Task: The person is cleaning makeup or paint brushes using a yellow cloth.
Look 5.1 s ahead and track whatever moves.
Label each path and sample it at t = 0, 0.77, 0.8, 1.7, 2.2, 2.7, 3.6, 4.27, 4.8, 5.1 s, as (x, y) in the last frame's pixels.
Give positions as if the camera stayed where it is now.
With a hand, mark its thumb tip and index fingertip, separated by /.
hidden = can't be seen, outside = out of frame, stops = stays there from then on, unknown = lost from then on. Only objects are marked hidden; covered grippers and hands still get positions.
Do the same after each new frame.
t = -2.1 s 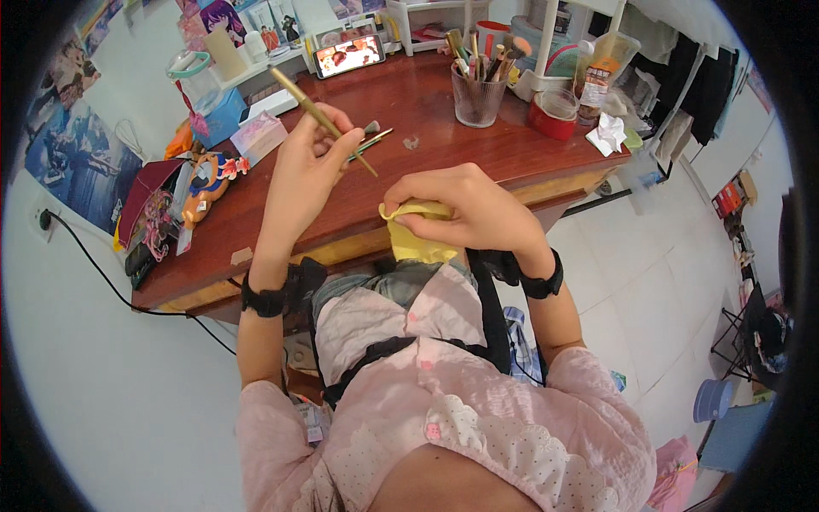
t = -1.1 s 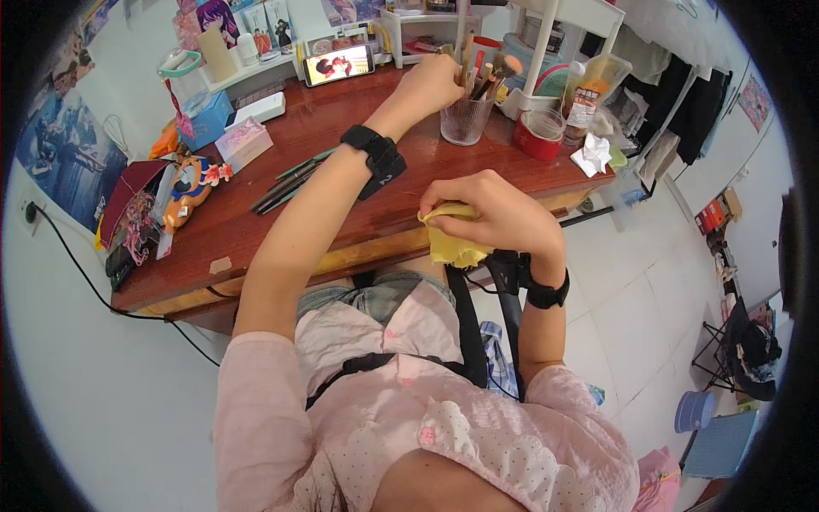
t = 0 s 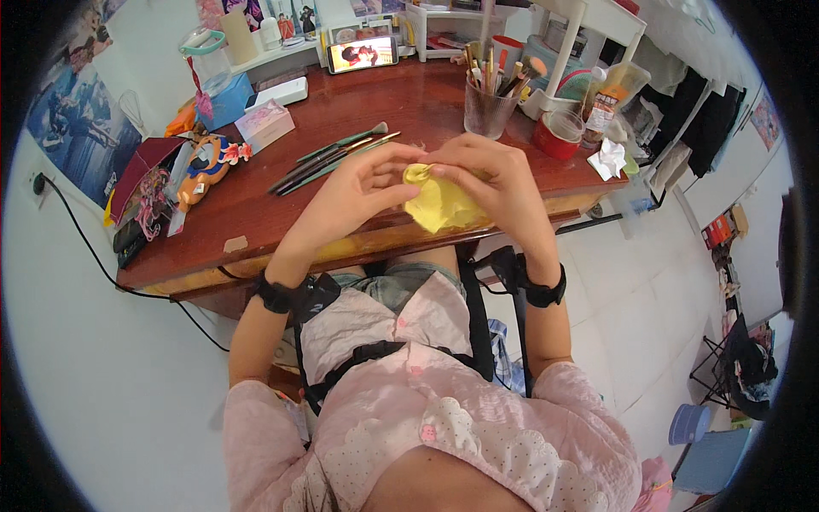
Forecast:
yellow cloth: (440, 202) (387, 207) (387, 211) (401, 230) (404, 247) (397, 244) (424, 176) (428, 182) (398, 163) (396, 170)
thin green-handled brush: (322, 173) (322, 173) (322, 173) (322, 173) (322, 173) (322, 173) (327, 180) (333, 178) (378, 179) (379, 181)
left hand: (416, 190)/(426, 154) (391, 227)/(385, 181) (390, 227)/(384, 184) (380, 220)/(376, 204) (376, 236)/(383, 236) (383, 240)/(383, 231) (317, 197)/(310, 172) (322, 198)/(316, 193) (356, 212)/(353, 205) (355, 210)/(350, 201)
right hand: (441, 167)/(436, 156) (424, 202)/(410, 188) (424, 202)/(409, 187) (404, 192)/(411, 181) (403, 200)/(400, 184) (403, 221)/(400, 185) (436, 158)/(443, 160) (437, 166)/(451, 157) (454, 125)/(422, 128) (419, 162)/(406, 141)

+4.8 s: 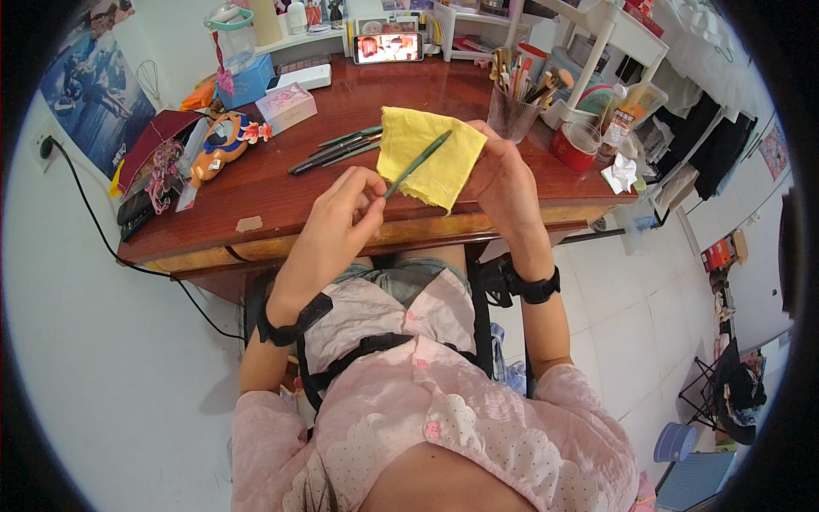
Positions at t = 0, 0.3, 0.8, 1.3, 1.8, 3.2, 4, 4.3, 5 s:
yellow cloth: (429, 156) (425, 163) (424, 159) (426, 160) (451, 135) (437, 167) (455, 158) (450, 173) (447, 158)
thin green-handled brush: (411, 169) (413, 171) (379, 184) (377, 185) (389, 164) (381, 217) (395, 201) (393, 216) hidden
left hand: (380, 201)/(378, 194) (380, 199)/(376, 189) (367, 187)/(359, 178) (365, 188)/(360, 176) (350, 182)/(343, 172) (388, 202)/(391, 214) (376, 201)/(380, 201) (382, 208)/(393, 220) (380, 201)/(380, 204)
right hand: (486, 125)/(455, 124) (449, 157)/(437, 136) (450, 157)/(438, 154) (454, 157)/(458, 161) (481, 141)/(478, 143) (462, 160)/(453, 153) (480, 158)/(469, 144) (472, 168)/(462, 147) (468, 163)/(460, 147)

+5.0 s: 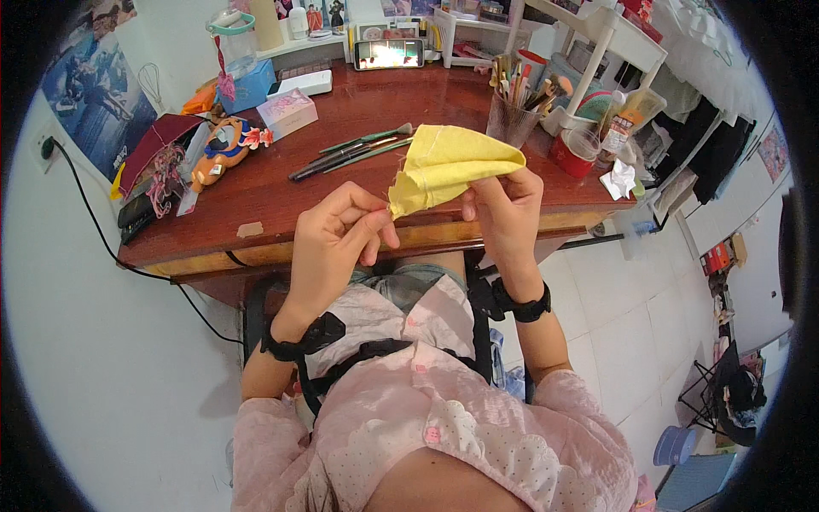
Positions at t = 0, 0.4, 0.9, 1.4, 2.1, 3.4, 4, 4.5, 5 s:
yellow cloth: (448, 165) (439, 184) (447, 169) (450, 177) (429, 174) (437, 180) (456, 184) (432, 196) (410, 209)
thin green-handled brush: hidden hidden (388, 202) (389, 213) hidden (386, 218) (443, 184) (492, 156) (474, 163)
left hand: (382, 207)/(382, 210) (379, 204)/(386, 224) (373, 207)/(376, 211) (373, 204)/(374, 234) (370, 205)/(375, 213) (373, 203)/(381, 243) (373, 207)/(375, 214) (385, 205)/(388, 221) (384, 209)/(401, 216)
right hand: (469, 170)/(461, 153) (459, 184)/(448, 174) (475, 164)/(466, 156) (482, 167)/(469, 158) (450, 173)/(435, 166) (466, 167)/(451, 165) (484, 153)/(462, 159) (456, 171)/(439, 180) (439, 182)/(421, 194)

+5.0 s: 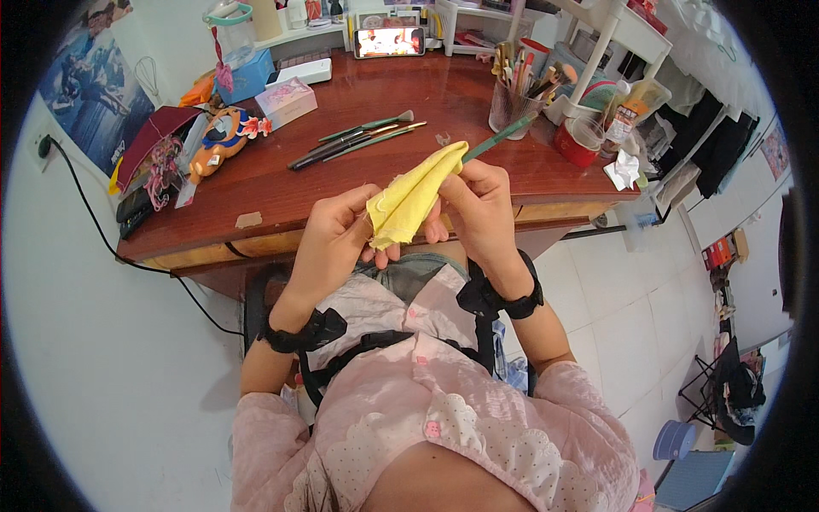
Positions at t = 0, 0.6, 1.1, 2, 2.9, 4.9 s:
yellow cloth: (411, 198) (393, 205) (379, 234) (403, 270) (392, 251) (390, 220)
thin green-handled brush: (476, 151) (436, 159) (387, 191) (341, 194) (312, 173) (306, 178)
left hand: (384, 199)/(402, 206) (381, 195)/(379, 195) (377, 191)/(373, 181) (330, 185)/(333, 146) (352, 194)/(353, 177) (324, 179)/(334, 167)
right hand: (440, 171)/(422, 183) (411, 184)/(408, 195) (387, 215)/(395, 219) (397, 246)/(408, 247) (395, 218)/(404, 230) (409, 189)/(404, 184)

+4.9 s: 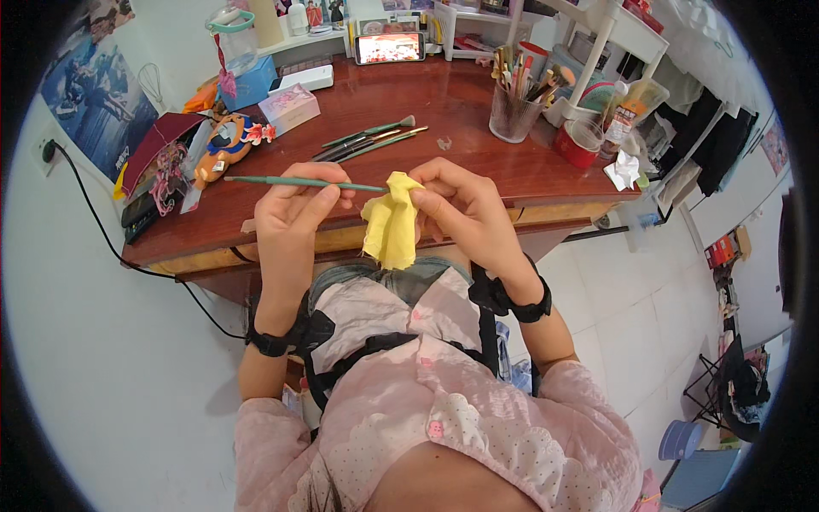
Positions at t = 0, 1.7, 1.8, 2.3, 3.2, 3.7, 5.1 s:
yellow cloth: (393, 223) (461, 212) (470, 210) (475, 204) (471, 202) (463, 171) (411, 213)
thin green-handled brush: (311, 183) (461, 74) (495, 47) (512, 74) (511, 81) hidden hidden
left hand: (328, 183)/(338, 172) (464, 70)/(467, 61) (502, 56)/(504, 52) (516, 77)/(510, 66) (503, 79)/(501, 69) (458, 172)/(461, 157) (378, 168)/(396, 180)
right hand: (411, 193)/(406, 188) (472, 194)/(471, 186) (479, 188)/(480, 183) (484, 180)/(486, 177) (479, 177)/(481, 176) (478, 175)/(483, 151) (443, 193)/(422, 165)

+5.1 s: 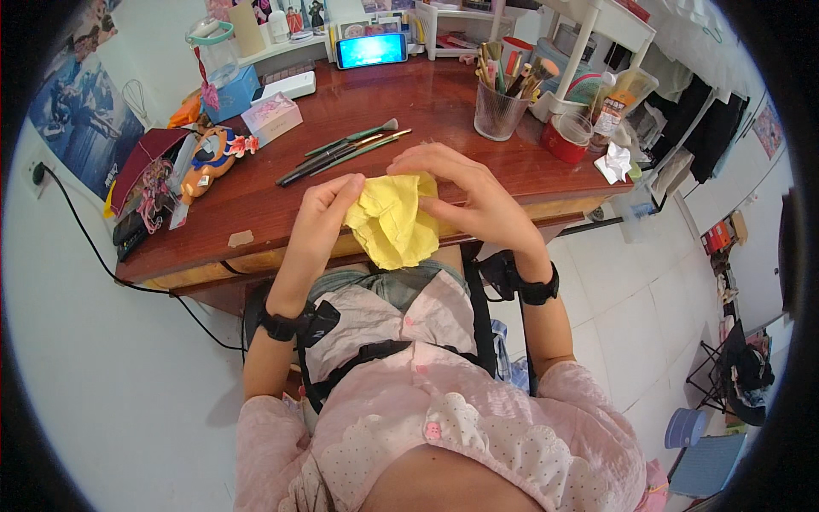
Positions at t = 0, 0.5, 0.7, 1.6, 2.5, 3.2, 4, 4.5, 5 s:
yellow cloth: (394, 220) (411, 231) (404, 231) (409, 203) (404, 223) (395, 183) (405, 214) stops
left hand: (359, 176)/(379, 186) (400, 213)/(396, 188) (378, 201)/(376, 187) (345, 183)/(356, 178) (372, 231)/(396, 194) (347, 194)/(347, 155) (335, 200)/(344, 201) (342, 200)/(349, 193) (348, 205)/(351, 188)
right hand: (426, 198)/(402, 171) (407, 194)/(401, 170) (416, 192)/(410, 164) (447, 167)/(448, 163) (440, 215)/(414, 149) (427, 189)/(413, 156) (453, 179)/(442, 169) (467, 184)/(446, 184) (438, 187)/(437, 164)

